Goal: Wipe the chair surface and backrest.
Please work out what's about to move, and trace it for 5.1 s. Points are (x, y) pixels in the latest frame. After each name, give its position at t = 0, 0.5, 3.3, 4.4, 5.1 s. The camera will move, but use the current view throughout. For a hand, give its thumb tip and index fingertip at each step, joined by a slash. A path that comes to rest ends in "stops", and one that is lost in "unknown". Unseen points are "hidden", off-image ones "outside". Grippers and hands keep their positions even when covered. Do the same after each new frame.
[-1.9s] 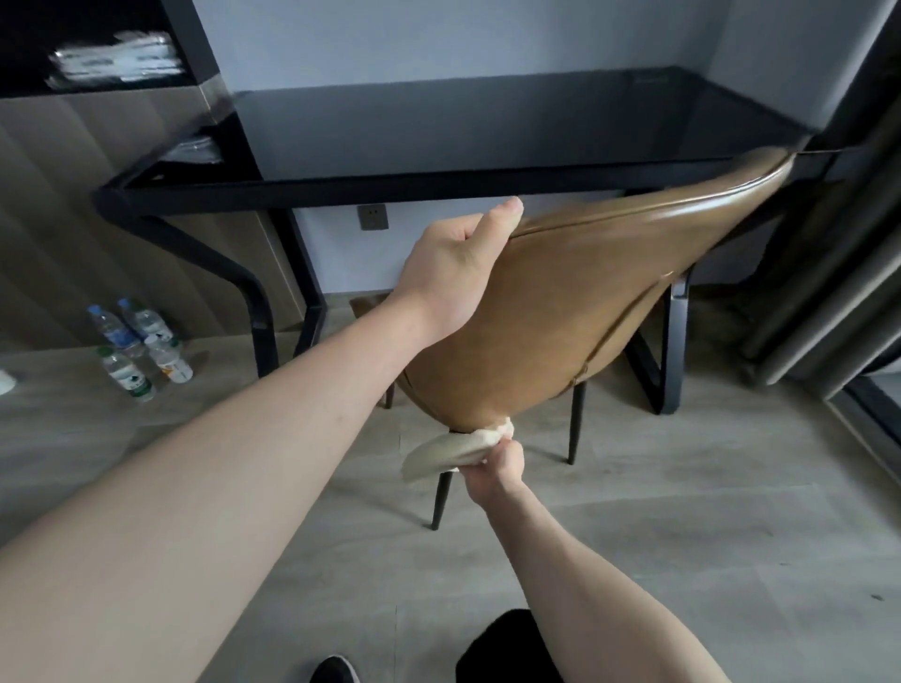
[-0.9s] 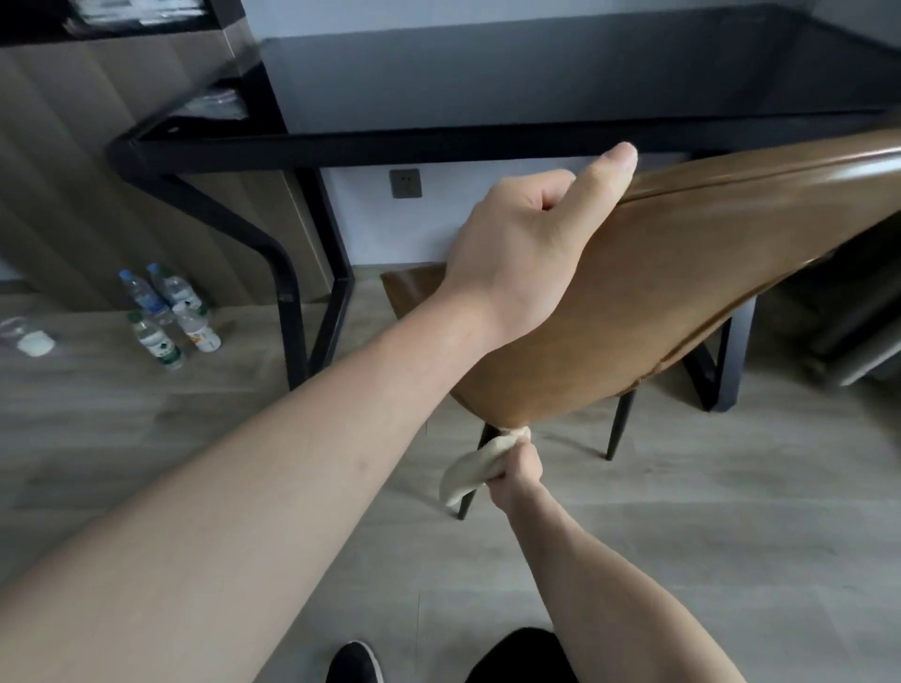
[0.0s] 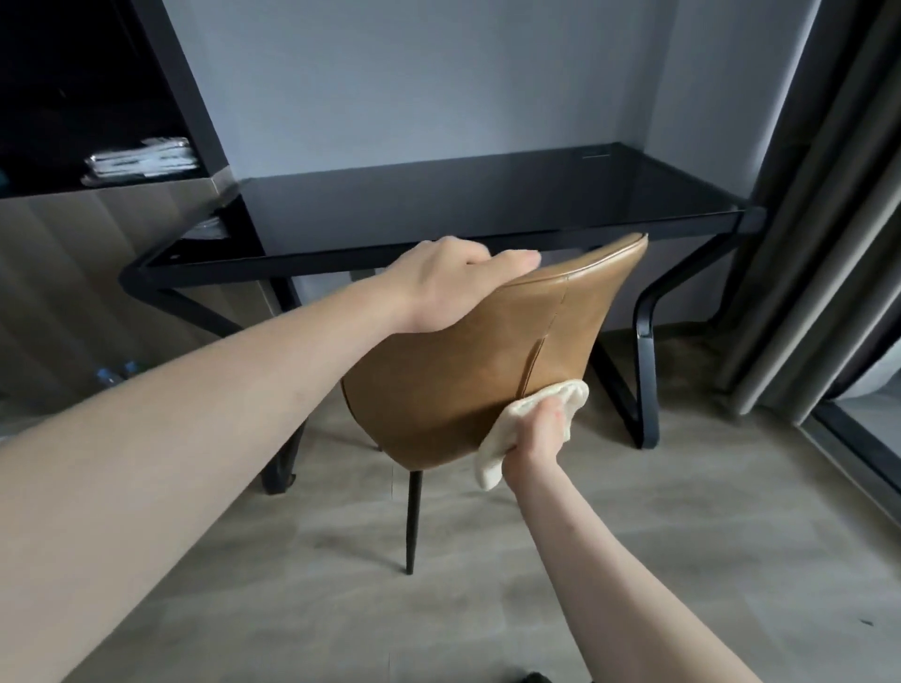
cream cloth towel: (524, 421) (518, 436) (537, 436) (533, 446) (556, 410)
left hand: (533, 248)/(464, 295) (574, 272)/(509, 292) (567, 270)/(490, 290) stops
right hand: (558, 390)/(535, 395) (561, 405)/(536, 405) (554, 394)/(544, 395) (554, 409)/(538, 406) (580, 379)/(569, 391)

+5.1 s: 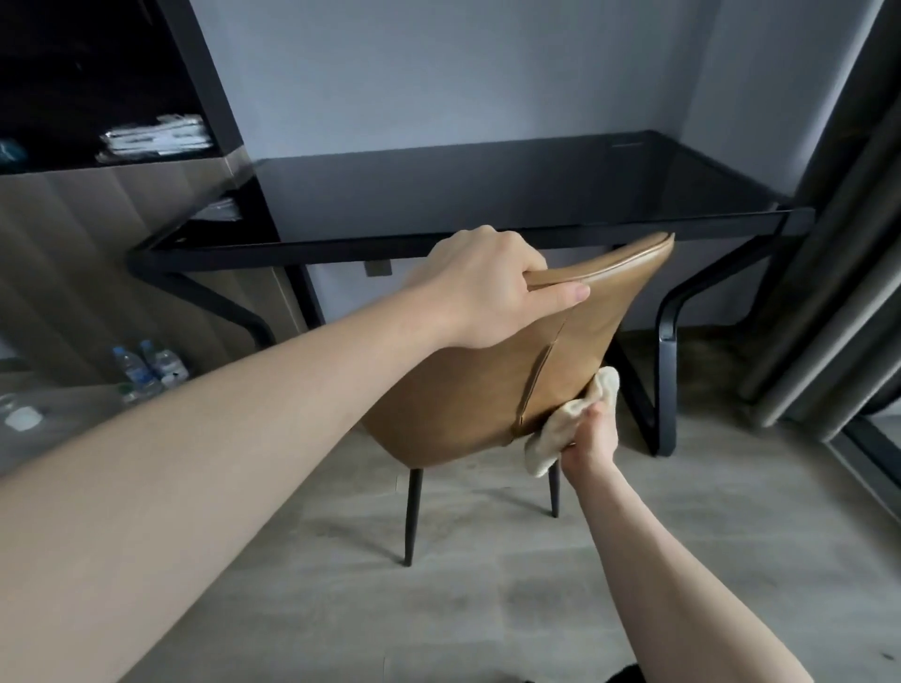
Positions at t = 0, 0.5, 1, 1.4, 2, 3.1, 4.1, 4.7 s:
cream cloth towel: (567, 420) (567, 398) (520, 421) (509, 423) (515, 420) (476, 394) (480, 380) (619, 323)
left hand: (589, 277)/(501, 298) (586, 274)/(499, 299) (589, 268)/(494, 285) (559, 246)/(488, 273) (541, 257)/(490, 256) (550, 245)/(501, 255) (553, 245)/(507, 253) (551, 244)/(505, 248)
right hand: (596, 389)/(582, 399) (573, 384)/(590, 380) (538, 397)/(549, 398) (527, 401)/(539, 399) (547, 390)/(531, 399) (510, 360)/(520, 364) (498, 358)/(524, 354) (637, 290)/(635, 272)

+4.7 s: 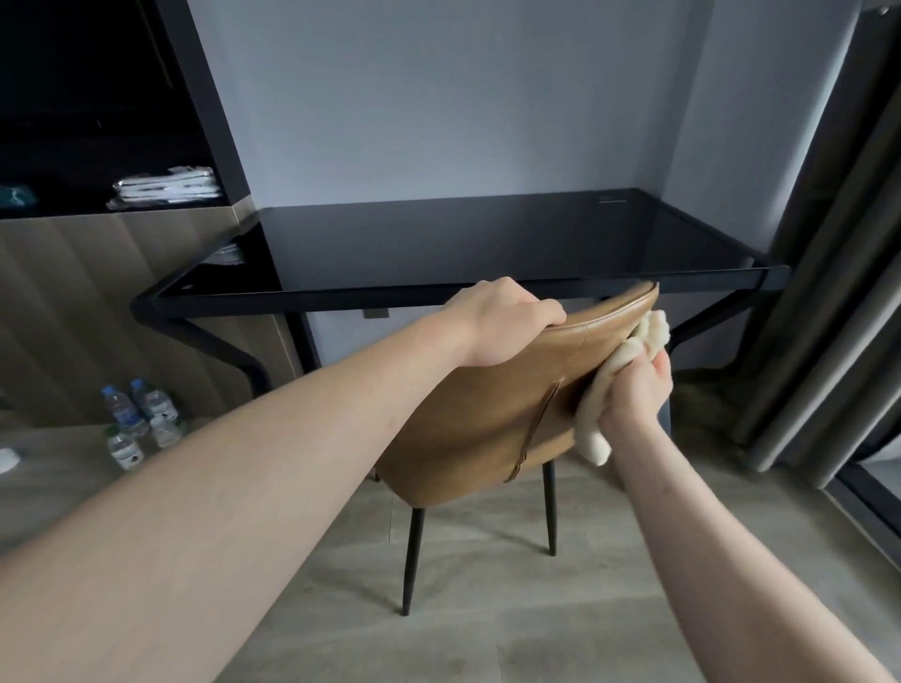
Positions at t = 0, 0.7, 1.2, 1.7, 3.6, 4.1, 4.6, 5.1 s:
cream cloth towel: (617, 377) (515, 377) (651, 328) (525, 348) (535, 443) (516, 390) (552, 425) (452, 491)
left hand: (553, 308)/(510, 312) (413, 317)/(420, 354) (397, 324)/(387, 363) (394, 324)/(420, 359) (396, 323)/(385, 360) (388, 318)/(375, 359) (399, 323)/(388, 362) (396, 319)/(390, 362)
right hand: (632, 347)/(629, 329) (498, 347)/(515, 319) (652, 270)/(630, 262) (435, 333)/(422, 327) (599, 386)/(560, 395) (561, 349)/(552, 351) (599, 380)/(560, 375) (500, 459)/(477, 462)

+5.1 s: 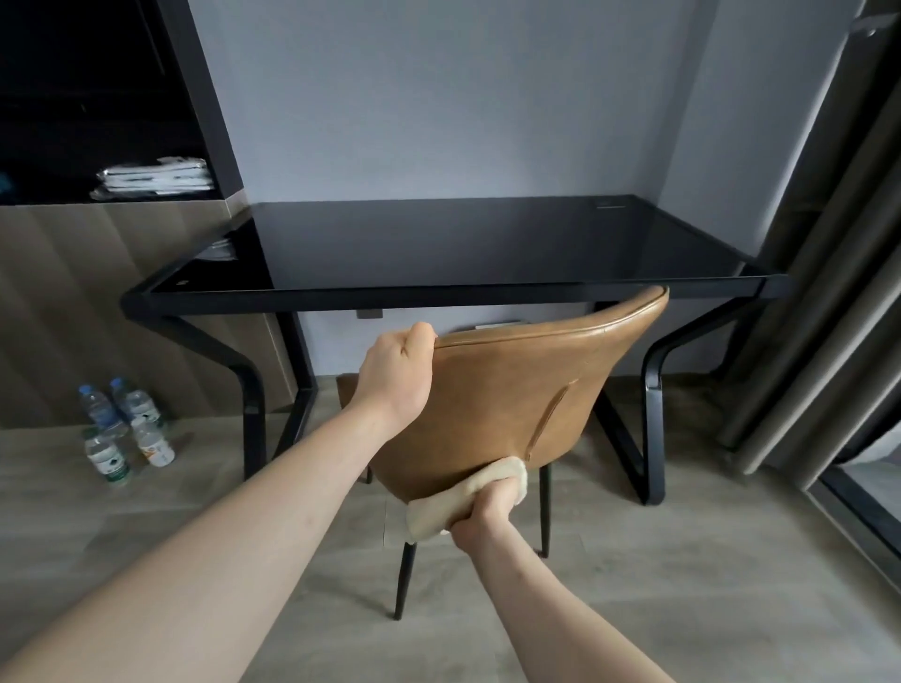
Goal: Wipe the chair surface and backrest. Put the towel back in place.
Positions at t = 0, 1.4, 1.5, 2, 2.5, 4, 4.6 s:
cream cloth towel: (465, 497) outside outside outside outside (34, 165) (43, 176)
left hand: (419, 321)/(415, 366) outside/(215, 34) outside outside outside (13, 165)/(19, 167) (16, 186)/(46, 174)
right hand: (513, 464)/(489, 467) outside outside outside (75, 64)/(108, 76) (59, 150)/(84, 153) (51, 175)/(71, 166)

